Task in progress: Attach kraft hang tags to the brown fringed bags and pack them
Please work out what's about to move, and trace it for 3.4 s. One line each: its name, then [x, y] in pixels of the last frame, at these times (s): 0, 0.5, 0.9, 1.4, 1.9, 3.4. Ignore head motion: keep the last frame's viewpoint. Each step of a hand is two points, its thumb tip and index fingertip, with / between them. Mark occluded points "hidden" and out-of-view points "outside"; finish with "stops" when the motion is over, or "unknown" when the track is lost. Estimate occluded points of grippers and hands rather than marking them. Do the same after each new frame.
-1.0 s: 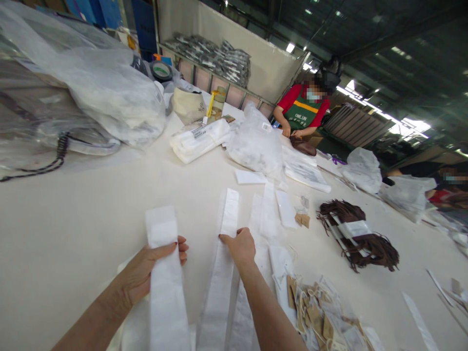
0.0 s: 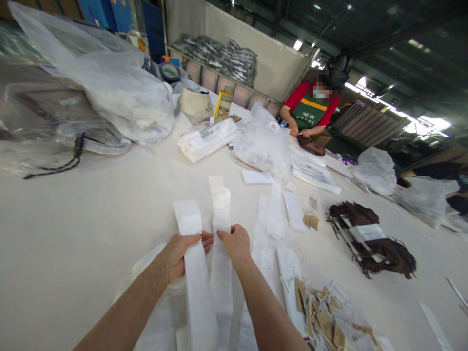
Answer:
stack of long white strips: [197, 273] [196, 274] [195, 285] [187, 287] [193, 281] [194, 285]
long white paper strip: [222, 253] [219, 255] [219, 270] [201, 275] hidden hidden
thin translucent strip: hidden hidden [220, 219] [220, 219] [222, 242] [197, 277]
left hand: [205, 237]/[208, 234] [204, 239]/[207, 235] [209, 246]/[210, 243] [201, 259]/[211, 242] [202, 251]/[205, 244] [204, 261]/[212, 249]
right hand: [220, 232]/[225, 233] [219, 229]/[221, 232] [217, 230]/[217, 229] [203, 253]/[204, 254] [219, 247]/[219, 249] [196, 276]/[200, 239]

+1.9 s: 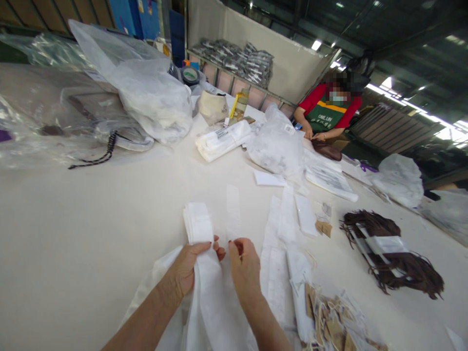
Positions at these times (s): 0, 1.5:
thin translucent strip: [234, 239] [211, 268]
left hand: [215, 246]/[218, 240] [217, 256]/[224, 245]
right hand: [231, 244]/[230, 246] [210, 268]/[213, 234]

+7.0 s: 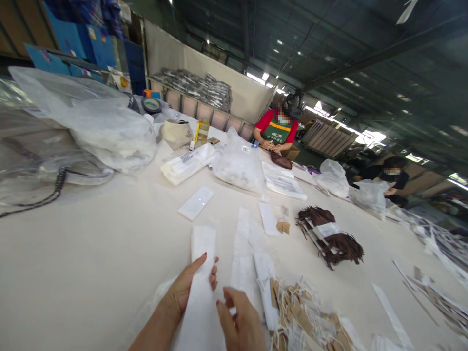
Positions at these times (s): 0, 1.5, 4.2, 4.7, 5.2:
stack of long white strips: [200, 288] [202, 283] hidden hidden [214, 285]
right hand: [217, 311]/[214, 299] [223, 248]/[226, 256] unknown

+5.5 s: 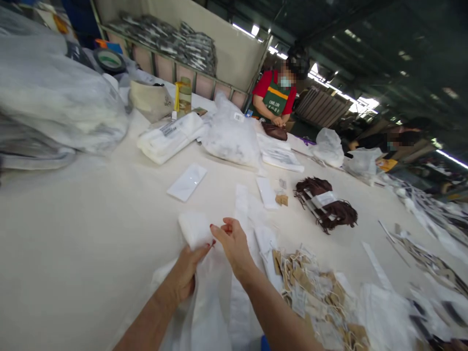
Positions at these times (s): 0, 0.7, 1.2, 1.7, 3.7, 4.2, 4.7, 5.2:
stack of long white strips: [205, 278] [159, 279] [179, 271] [198, 263] [187, 265] [175, 267] [163, 268] [165, 277]
long white paper strip: [241, 268] [241, 268] [241, 257] [240, 251] hidden hidden hidden hidden
left hand: [217, 244]/[218, 238] [167, 220]/[174, 212] [193, 249]/[195, 244] [208, 240]/[210, 236] [194, 235]/[198, 231] unknown
right hand: [212, 227]/[222, 222] outside/[166, 346] [235, 230]/[242, 222] [243, 219]/[241, 216] unknown

